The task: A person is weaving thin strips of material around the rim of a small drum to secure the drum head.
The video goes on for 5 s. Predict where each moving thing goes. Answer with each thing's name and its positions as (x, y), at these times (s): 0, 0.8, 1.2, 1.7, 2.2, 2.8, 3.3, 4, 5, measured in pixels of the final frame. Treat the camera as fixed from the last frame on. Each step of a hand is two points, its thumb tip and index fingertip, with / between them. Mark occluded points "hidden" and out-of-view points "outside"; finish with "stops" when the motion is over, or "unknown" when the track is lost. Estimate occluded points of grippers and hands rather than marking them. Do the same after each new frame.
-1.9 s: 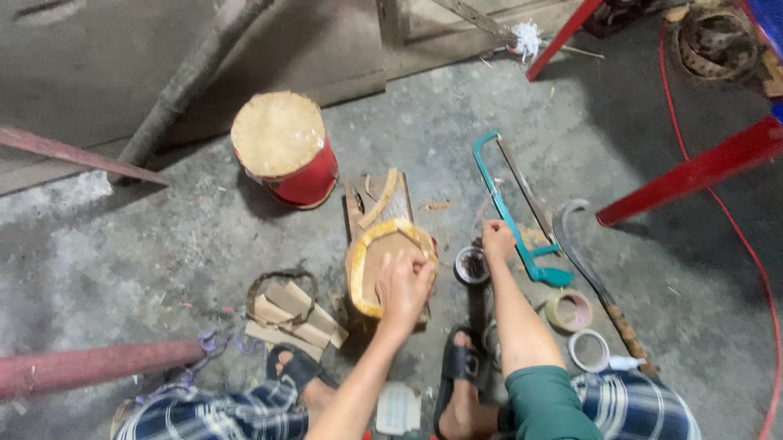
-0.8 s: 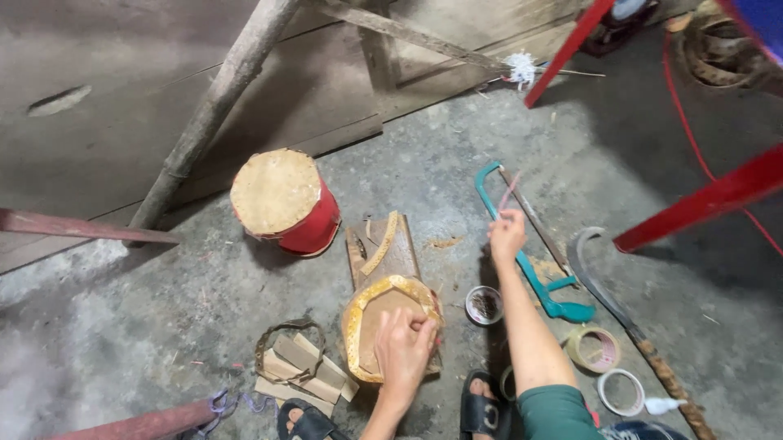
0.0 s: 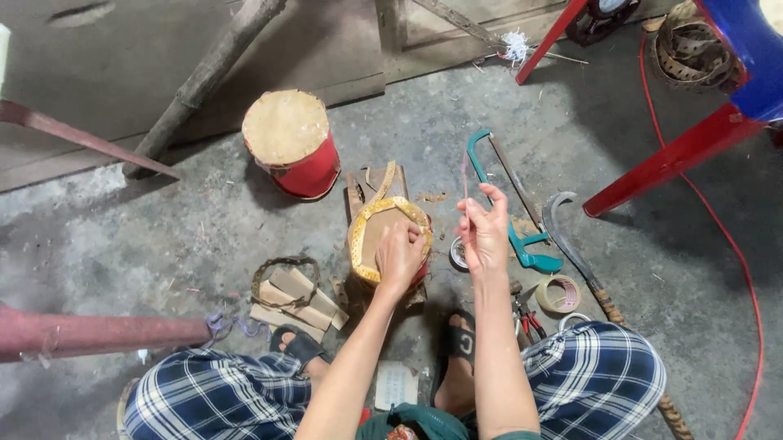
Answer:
thin pink string: (465, 193) (429, 235) (450, 250) (467, 246) (439, 238) (437, 233) (442, 228) (439, 234) (436, 235)
scissors with pale handles: (482, 309) (482, 309) (482, 309) (482, 309) (482, 309) (498, 302) (451, 306) (476, 297) (515, 314)
left hand: (424, 240)/(418, 238) (428, 229)/(426, 233) (420, 222)/(422, 230) (414, 218)/(417, 228) (410, 215)/(417, 224) (406, 213)/(414, 218) (399, 213)/(410, 214) (402, 211)/(411, 215) (412, 216)/(419, 219)
right hand: (471, 201)/(486, 188) (445, 260)/(438, 253) (476, 260)/(470, 255) (546, 267)/(554, 262) (555, 280)/(551, 273) (490, 313)/(503, 320) (453, 325)/(440, 316) (479, 270)/(461, 295) (445, 245)/(458, 223)

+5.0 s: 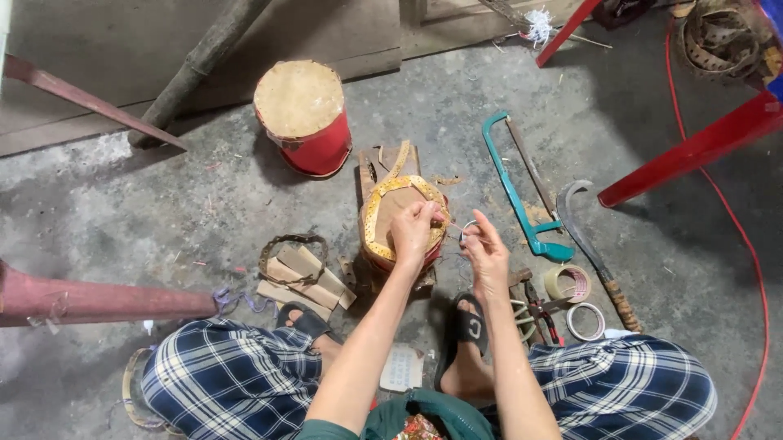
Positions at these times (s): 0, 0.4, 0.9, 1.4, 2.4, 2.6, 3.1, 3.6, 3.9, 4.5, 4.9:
yellow hide strip ring: (406, 219) (409, 217) (407, 217) (411, 216) (410, 214) (411, 213) (411, 212) (415, 218) (418, 215) (427, 215) (410, 212)
thin pink string: (456, 226) (465, 224) (499, 229) (473, 209) (465, 219) (466, 219) (479, 212) (483, 214) (486, 218) (495, 229) (481, 214)
left hand: (432, 205)/(439, 209) (431, 200)/(441, 204) (449, 220)/(443, 213) (460, 226)/(443, 216) (452, 217)/(441, 206) (453, 217)/(442, 205) (449, 214)/(444, 205) (448, 211)/(438, 205) (449, 211)/(443, 207) (459, 217)/(455, 210) (448, 218)/(444, 211)
right hand: (465, 236)/(478, 213) (455, 227)/(468, 208) (538, 206)/(533, 197) (456, 220)/(460, 211) (453, 214)/(458, 211) (448, 214)/(455, 213) (455, 216)/(458, 215) (456, 218)/(458, 219) (461, 219)/(461, 220) (473, 219)/(473, 219) (479, 221)/(471, 208)

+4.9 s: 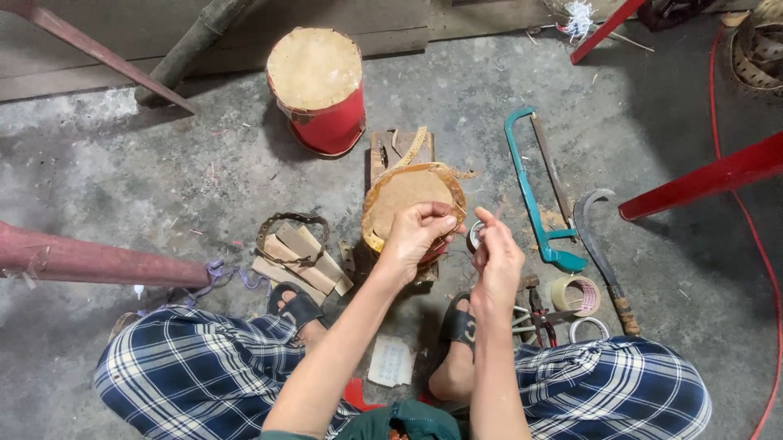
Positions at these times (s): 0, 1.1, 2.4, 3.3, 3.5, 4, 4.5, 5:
thin pink string: (489, 220) (472, 232) (465, 232) (458, 223) (456, 225) (462, 221) (453, 228) (453, 226)
left hand: (454, 220)/(451, 212) (457, 231)/(453, 221) (440, 220)/(436, 208) (440, 217)/(434, 202) (440, 219)/(430, 210) (443, 221)/(444, 196) (442, 222)/(439, 214) (445, 224)/(443, 207)
right hand: (486, 228)/(479, 213) (461, 234)/(466, 231) (481, 227)/(484, 225) (461, 234)/(460, 234) (458, 231)/(459, 233) (466, 227)/(466, 230) (453, 231)/(455, 234) (455, 229)/(455, 232)

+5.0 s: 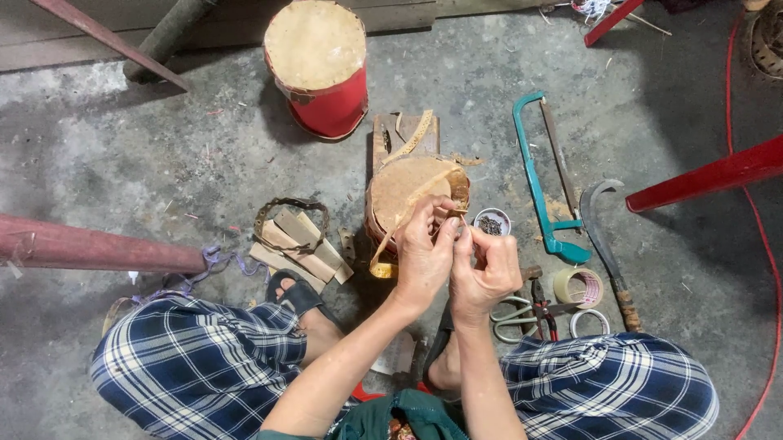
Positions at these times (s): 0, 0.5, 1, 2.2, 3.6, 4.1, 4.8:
yellow hide strip ring: (418, 219) (418, 226) (423, 233) (422, 233) (420, 233) (421, 239) (414, 237)
left hand: (455, 220)/(453, 203) (454, 222)/(453, 212) (455, 229)/(458, 219) (459, 223)/(447, 200) (457, 233)/(455, 207) (457, 229)/(462, 213) (455, 216)/(455, 215)

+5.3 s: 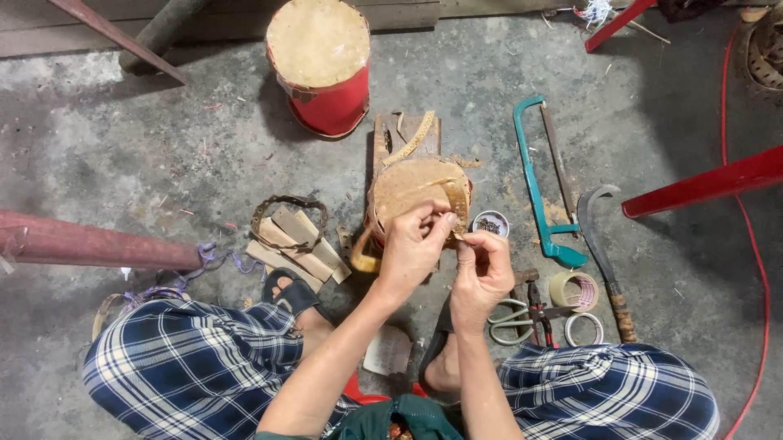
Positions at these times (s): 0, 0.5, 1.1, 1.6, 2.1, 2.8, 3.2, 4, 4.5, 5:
yellow hide strip ring: (410, 225) (425, 249) (413, 237) (414, 240) (417, 249) (417, 249) (414, 245) (416, 256) (430, 271) (409, 232)
left hand: (451, 219)/(454, 213) (461, 221)/(473, 229) (454, 224)/(457, 221) (463, 226)/(460, 221) (463, 230)/(474, 231) (455, 234)/(461, 232) (455, 233)/(461, 226) (454, 249)/(476, 242) (480, 253)/(483, 237) (450, 233)/(453, 236)
right hand: (459, 235)/(464, 237) (467, 232)/(471, 235) (465, 233)/(469, 235) (466, 234)/(469, 237) (470, 237)/(473, 239) (472, 240)/(478, 242) (476, 242)/(482, 241) (483, 249)/(481, 248) (485, 242)/(489, 242) (461, 245)/(470, 235)

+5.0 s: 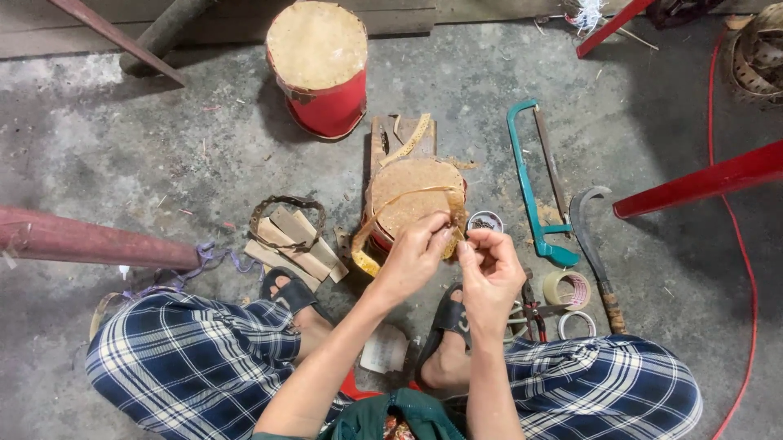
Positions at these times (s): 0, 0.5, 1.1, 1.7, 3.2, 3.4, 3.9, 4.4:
yellow hide strip ring: (409, 230) (408, 236) (403, 223) (408, 241) (409, 239) (410, 239) (408, 222) (433, 219)
thin pink string: (460, 237) (457, 238) (432, 331) (392, 313) (514, 247) (503, 241) (501, 252) (497, 244)
left hand: (449, 231)/(452, 234) (447, 232)/(457, 216) (442, 242)/(443, 216) (453, 247)/(452, 232) (459, 239)/(451, 228) (458, 241)/(450, 231) (452, 231)/(447, 221) (462, 254)/(458, 240)
right hand: (460, 243)/(469, 233) (460, 242)/(460, 247) (460, 248)/(453, 235) (471, 236)/(465, 250) (469, 237)/(463, 239) (471, 239)/(466, 249) (480, 241)/(474, 244) (472, 240)/(471, 240)

